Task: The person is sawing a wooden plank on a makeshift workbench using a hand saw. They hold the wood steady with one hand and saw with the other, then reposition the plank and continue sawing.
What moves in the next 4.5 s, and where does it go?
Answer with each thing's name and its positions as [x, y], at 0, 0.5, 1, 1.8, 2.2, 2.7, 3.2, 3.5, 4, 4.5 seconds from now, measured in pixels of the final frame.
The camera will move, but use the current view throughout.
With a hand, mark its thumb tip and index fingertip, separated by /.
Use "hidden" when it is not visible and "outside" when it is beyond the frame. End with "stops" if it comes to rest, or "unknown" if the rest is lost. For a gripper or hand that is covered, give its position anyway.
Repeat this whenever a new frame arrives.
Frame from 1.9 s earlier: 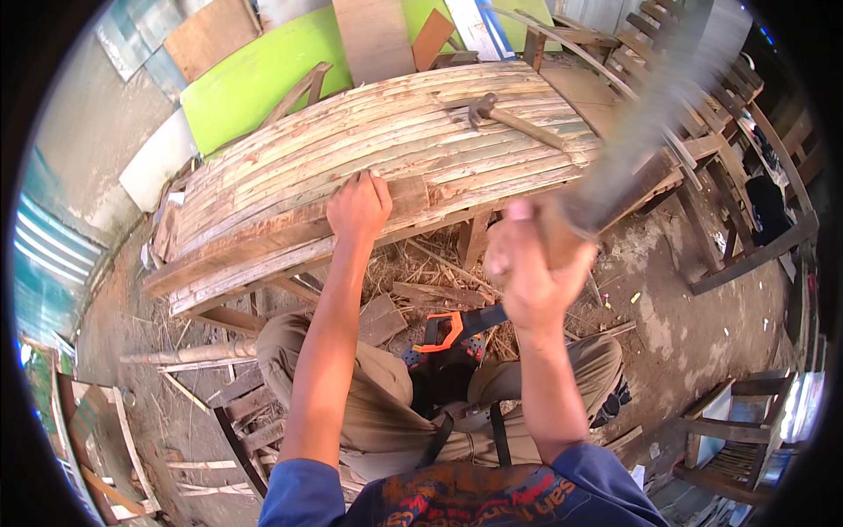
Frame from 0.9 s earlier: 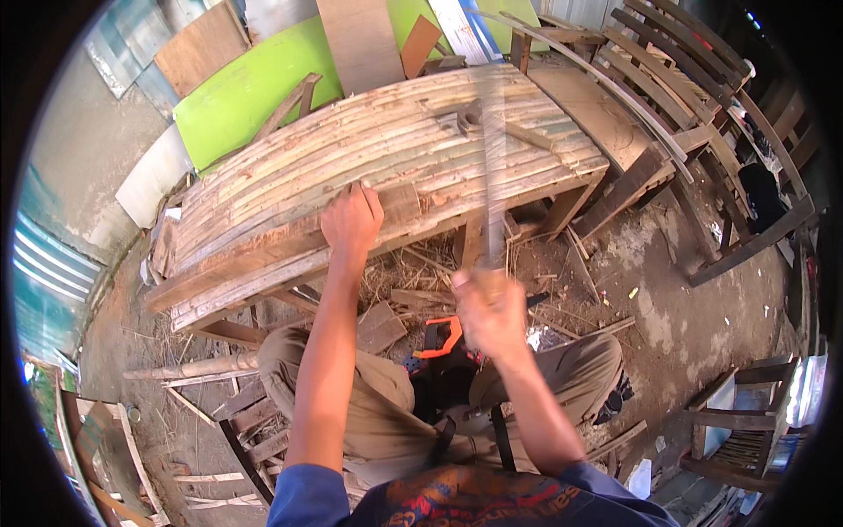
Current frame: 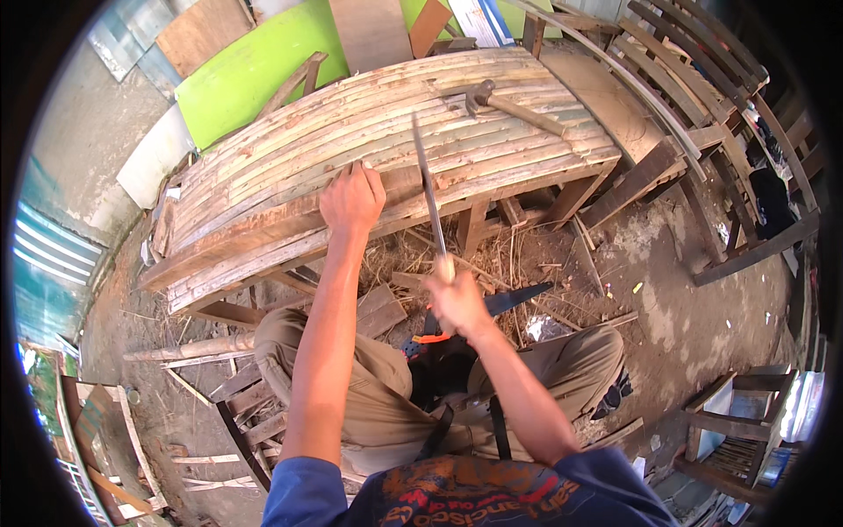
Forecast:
machete with wooden handle: [433, 213] [557, 220] [644, 217] [434, 241] [606, 266] [661, 271] [689, 243] [449, 254] [445, 247] [514, 246]
right hand: [426, 283]/[430, 292] [460, 248]/[460, 255] [552, 225]/[546, 236] [418, 288]/[420, 296] [514, 256]/[511, 263] [594, 249]/[573, 258] [621, 246]/[604, 257] [428, 308]/[436, 319] [419, 302]/[425, 312] [461, 270]/[464, 279]

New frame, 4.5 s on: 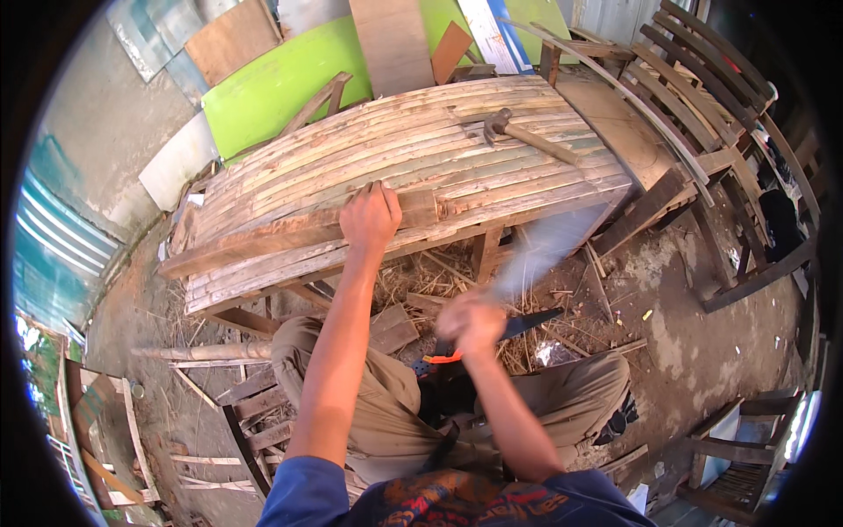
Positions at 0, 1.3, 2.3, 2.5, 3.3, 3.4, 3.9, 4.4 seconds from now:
machete with wooden handle: [520, 271] [450, 259] [437, 241] [456, 234] [636, 309] [452, 268] [544, 276] [542, 281]
right hand: [470, 293]/[472, 302] [436, 300]/[436, 309] [426, 309]/[432, 311] [434, 289]/[440, 312] [484, 294]/[493, 292] [431, 313]/[432, 322] [461, 300]/[460, 305] [492, 345]/[496, 359]

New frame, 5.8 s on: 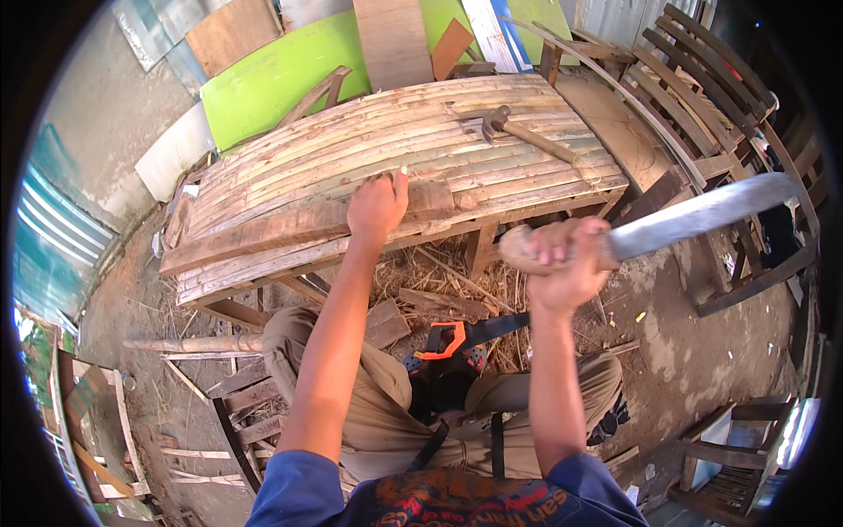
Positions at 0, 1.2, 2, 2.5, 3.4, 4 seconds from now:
machete with wooden handle: [652, 232] [564, 233] [498, 234] [474, 242] [487, 243] [474, 229]
right hand: [583, 221]/[573, 228] [499, 242]/[501, 256] [483, 268]/[476, 296] [454, 278]/[459, 297] [466, 269]/[473, 276] [460, 284]/[468, 293]

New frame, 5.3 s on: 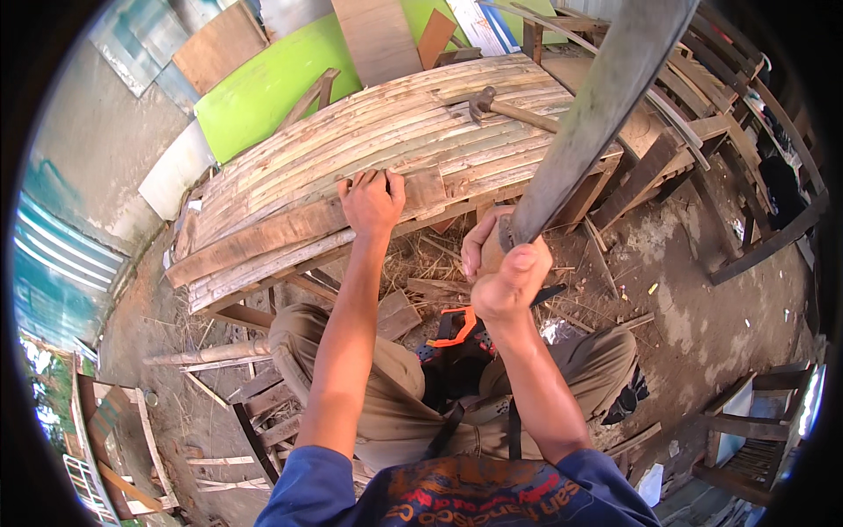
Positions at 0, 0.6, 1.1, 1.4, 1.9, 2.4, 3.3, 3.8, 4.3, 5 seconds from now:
machete with wooden handle: [580, 138] [621, 176] [625, 160] [455, 211] [460, 213] [457, 224] [629, 178] [647, 212] [652, 171] [528, 249]
right hand: [514, 249]/[477, 236] [518, 241]/[482, 252] [534, 228]/[488, 247] [470, 241]/[463, 284] [472, 244]/[467, 281] [472, 245]/[465, 284] [527, 244]/[494, 246] [550, 240]/[497, 253] [561, 230]/[506, 221] [536, 289]/[510, 307]

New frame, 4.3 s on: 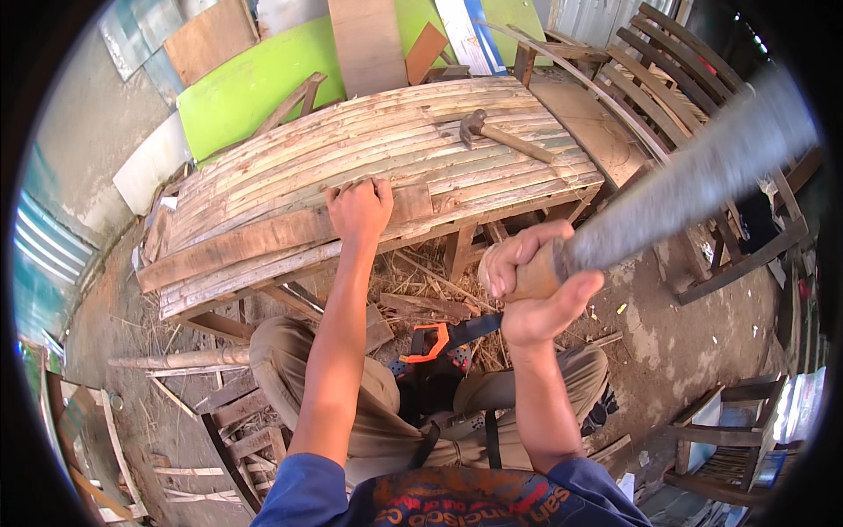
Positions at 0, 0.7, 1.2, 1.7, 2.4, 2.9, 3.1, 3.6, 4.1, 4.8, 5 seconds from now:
machete with wooden handle: [645, 213] [510, 273] [454, 265] [443, 242] [525, 219] [527, 217] [640, 272] [652, 279] [678, 235] [480, 251] [501, 220]
right hand: [560, 264]/[502, 250] [516, 312]/[490, 328] [472, 305]/[442, 320] [453, 269]/[438, 300] [491, 241]/[490, 280] [485, 259]/[481, 268] [536, 245]/[531, 249] [542, 248]/[540, 243] [585, 219]/[569, 229] [471, 273]/[474, 275] [467, 264]/[472, 294]

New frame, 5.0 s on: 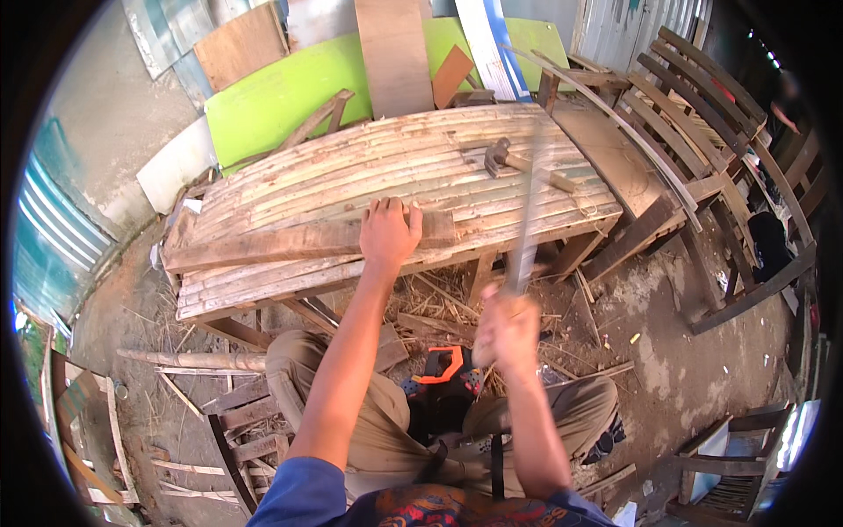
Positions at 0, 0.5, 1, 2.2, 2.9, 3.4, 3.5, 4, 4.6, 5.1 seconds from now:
machete with wooden handle: [523, 250] [517, 322] [509, 331] [464, 276] [481, 269] [463, 285] [503, 249] [478, 274] [491, 260] [472, 287]
long brown wooden plank: [308, 241] [316, 237] [324, 235] [323, 244] [314, 252] [316, 246] stops
left hand: [411, 204]/[398, 211] [436, 234]/[411, 207] [434, 242]/[401, 207] [422, 218]/[413, 216] [416, 215]/[409, 215] [421, 214]/[412, 216] [417, 219]/[409, 219] [414, 215]/[408, 215] [413, 216]/[407, 219] [415, 209]/[408, 208]
right hand: [488, 292]/[491, 321] [483, 354]/[486, 363] [482, 361]/[485, 370] [449, 320]/[451, 326] [461, 312]/[467, 333] [452, 331]/[456, 345] [467, 316]/[471, 333] [455, 324]/[462, 340] [460, 325]/[465, 336] [454, 330]/[460, 352]

